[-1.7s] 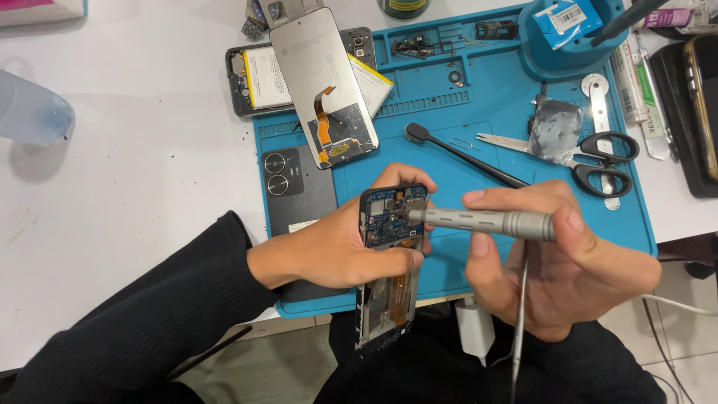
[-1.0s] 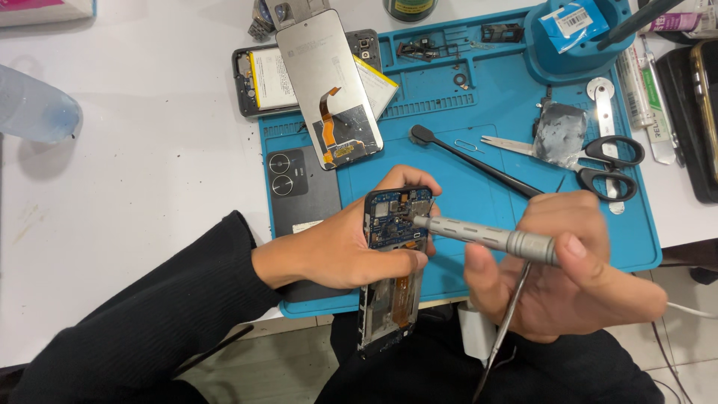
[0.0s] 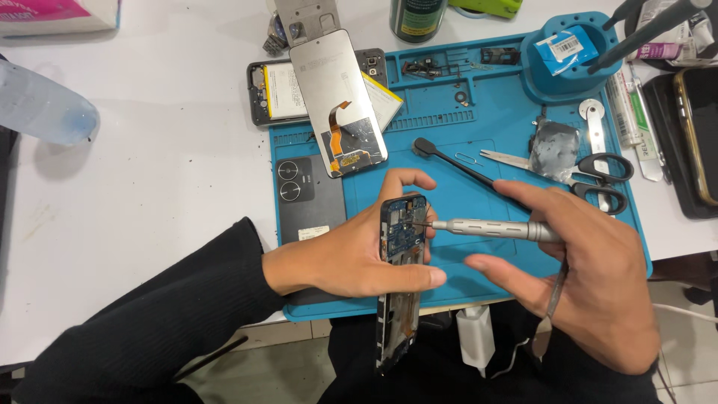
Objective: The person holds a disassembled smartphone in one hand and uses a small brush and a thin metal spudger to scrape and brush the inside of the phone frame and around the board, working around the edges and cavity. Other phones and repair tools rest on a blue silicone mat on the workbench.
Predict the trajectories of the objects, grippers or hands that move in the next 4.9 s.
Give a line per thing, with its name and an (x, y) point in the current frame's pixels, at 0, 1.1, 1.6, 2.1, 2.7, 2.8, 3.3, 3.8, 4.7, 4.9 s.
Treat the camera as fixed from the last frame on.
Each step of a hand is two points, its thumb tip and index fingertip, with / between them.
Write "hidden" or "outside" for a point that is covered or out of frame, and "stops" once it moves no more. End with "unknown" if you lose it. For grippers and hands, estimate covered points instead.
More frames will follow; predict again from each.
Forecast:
disassembled smartphone frame: (401, 278) (400, 264) (405, 260) (407, 267) (406, 266) (408, 265) (408, 267) (366, 222) (305, 138) (324, 163)
silver precision screwdriver: (489, 229) (532, 198) (528, 175) (510, 184) stops
thin metal spudger: (558, 287) (585, 261) (553, 214) (515, 235) (463, 264) (463, 263) (474, 285) (534, 276) (391, 295) (402, 298)
blue phone circuit board: (404, 230) (400, 206) (409, 208) (411, 217) (412, 226) (414, 226) (422, 219) (495, 195) (334, 262) (329, 278)
left hand: (433, 284)/(434, 195) (431, 234)/(431, 170) (409, 186)/(451, 173) (363, 160)/(455, 183) (368, 177)/(452, 187) (372, 176)/(456, 187) (370, 169)/(453, 184) (266, 90)/(409, 115) (165, 32)/(321, 37) (212, 68)/(344, 72)
right hand: (480, 255)/(500, 184) (533, 204)/(548, 205) (525, 182)/(541, 171) (489, 205)/(512, 165) (404, 254)/(426, 196) (405, 252)/(428, 197) (435, 233)/(444, 212) (504, 201)/(517, 190) (386, 276)/(349, 252) (386, 287)/(363, 264)

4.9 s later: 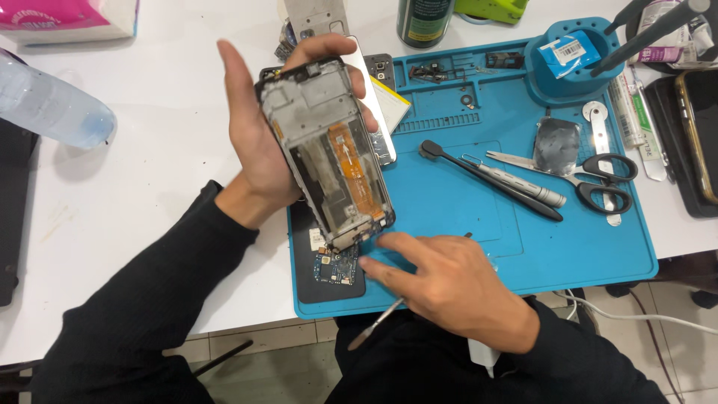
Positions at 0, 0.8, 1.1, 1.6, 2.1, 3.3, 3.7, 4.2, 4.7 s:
disassembled smartphone frame: (326, 157) (383, 209) (391, 205) (392, 206) (391, 218) stops
thin metal spudger: (406, 295) (473, 220) (549, 252) (474, 259) (452, 261) (445, 258) (447, 256) (447, 257) (453, 269)
left hand: (213, 59)/(346, 65) (384, 178)/(415, 136) (413, 198)/(439, 151) (412, 207)/(438, 159) (429, 281)/(435, 161) (425, 296)/(422, 152) (425, 297)/(432, 165) (427, 296)/(431, 161) (426, 298)/(429, 159)
right hand: (390, 285)/(366, 261) (452, 218)/(455, 203) (537, 253)/(555, 236) (466, 252)/(490, 256) (451, 264)/(460, 252) (445, 254)/(444, 236) (446, 252)/(446, 231) (443, 254)/(446, 235) (458, 270)/(459, 243)

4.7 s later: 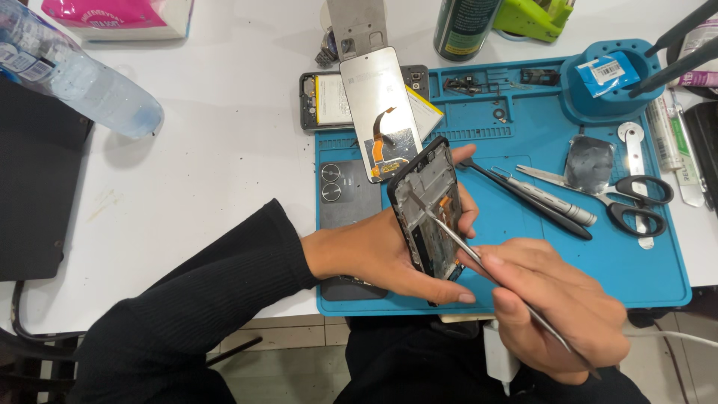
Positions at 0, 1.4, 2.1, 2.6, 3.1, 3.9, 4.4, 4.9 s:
thin metal spudger: (492, 274) (475, 270) (473, 266) (479, 271) (477, 270) (472, 271) (468, 283) (454, 285)
left hand: (459, 303)/(471, 163) (454, 300)/(471, 216) (455, 302)/(472, 216) (456, 299)/(474, 219) (457, 299)/(472, 223) (453, 302)/(480, 191) (451, 303)/(465, 232) (442, 299)/(470, 222)
right hand: (497, 275)/(500, 248) (473, 277)/(473, 251) (470, 283)/(476, 252) (473, 279)/(475, 248) (479, 276)/(481, 249) (473, 286)/(472, 254) (468, 289)/(468, 261) (443, 289)/(453, 273)

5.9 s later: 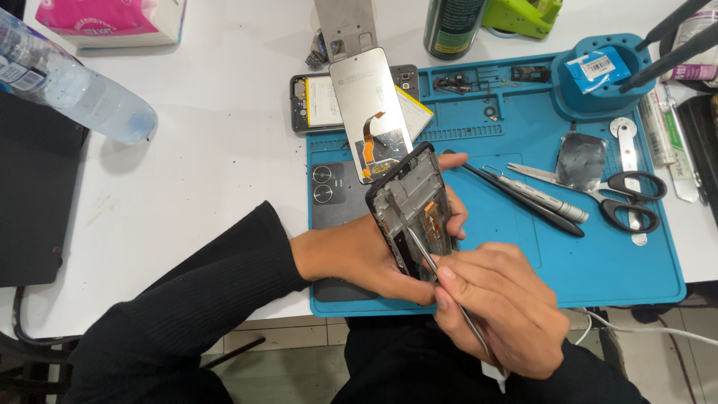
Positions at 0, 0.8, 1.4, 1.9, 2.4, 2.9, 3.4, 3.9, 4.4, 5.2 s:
disassembled smartphone frame: (413, 219) (414, 220) (414, 220) (416, 215) (409, 208) (405, 207) (408, 207) (404, 201) stops
thin metal spudger: (445, 283) (452, 279) (455, 279) (473, 270) (542, 243) (527, 245) (540, 252) (462, 285) (453, 282) (454, 281)
left hand: (438, 299)/(462, 220) (440, 297)/(462, 220) (441, 299)/(459, 236) (444, 277)/(467, 153) (441, 261)/(465, 153) (440, 261)/(468, 166) (444, 261)/(464, 181) (446, 277)/(447, 176) (441, 283)/(442, 177) (439, 283)/(444, 176)
right hand: (438, 285)/(446, 271) (440, 281)/(449, 267) (450, 282)/(455, 263) (467, 270)/(478, 253) (526, 238)/(538, 220) (514, 243)/(522, 227) (530, 251)/(539, 229) (459, 292)/(467, 272) (454, 295)/(454, 276) (459, 295)/(459, 271)

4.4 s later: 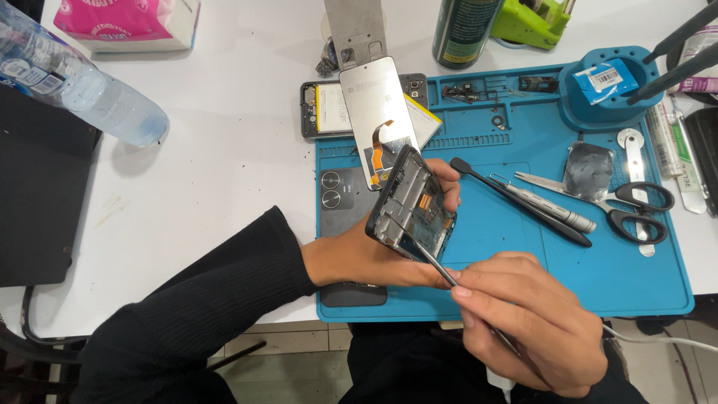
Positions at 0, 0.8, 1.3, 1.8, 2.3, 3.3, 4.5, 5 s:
thin metal spudger: (463, 291) (464, 290) (501, 286) (523, 265) (538, 251) (506, 306) (534, 321) (523, 292)
left hand: (449, 291)/(452, 186) (448, 291)/(454, 185) (456, 302)/(459, 189) (461, 301)/(454, 169) (457, 304)/(461, 171) (457, 303)/(458, 213) (461, 285)/(438, 174) (460, 284)/(442, 176)
right hand: (463, 304)/(465, 285) (468, 303)/(470, 281) (501, 295)/(503, 272) (524, 266)/(530, 243) (532, 244)/(537, 223) (499, 304)/(505, 291) (517, 309)/(511, 286) (526, 290)/(510, 262)

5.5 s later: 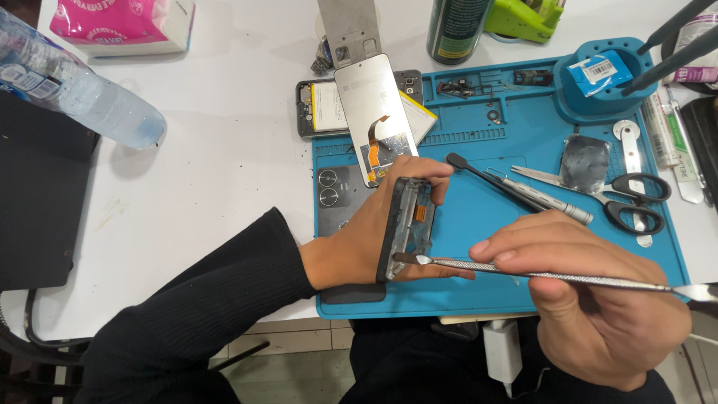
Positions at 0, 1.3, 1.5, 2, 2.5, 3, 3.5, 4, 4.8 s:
disassembled smartphone frame: (406, 228) (407, 231) (405, 227) (406, 203) (403, 192) (402, 190) (401, 181) (408, 201) (422, 233)
thin metal spudger: (543, 274) (543, 292) (530, 313) (493, 311) (485, 291) (484, 279) (546, 275) (572, 214) (553, 192)
small black brush: (517, 196) (517, 196) (517, 196) (517, 196) (517, 196) (517, 196) (517, 196) (517, 196) (552, 180)
left hand: (462, 285)/(446, 175) (457, 281)/(446, 179) (454, 280)/(444, 176) (456, 267)/(442, 158) (456, 257)/(435, 153) (452, 256)/(434, 153) (459, 240)/(430, 129) (386, 178)/(425, 100) (400, 157)/(478, 164)
right hand: (530, 274)/(513, 247) (524, 285)/(511, 261) (501, 301)/(489, 279) (480, 319)/(478, 288) (469, 282)/(473, 271) (466, 268)/(469, 253) (587, 289)/(558, 249) (568, 203)/(573, 193) (557, 193)/(565, 181)

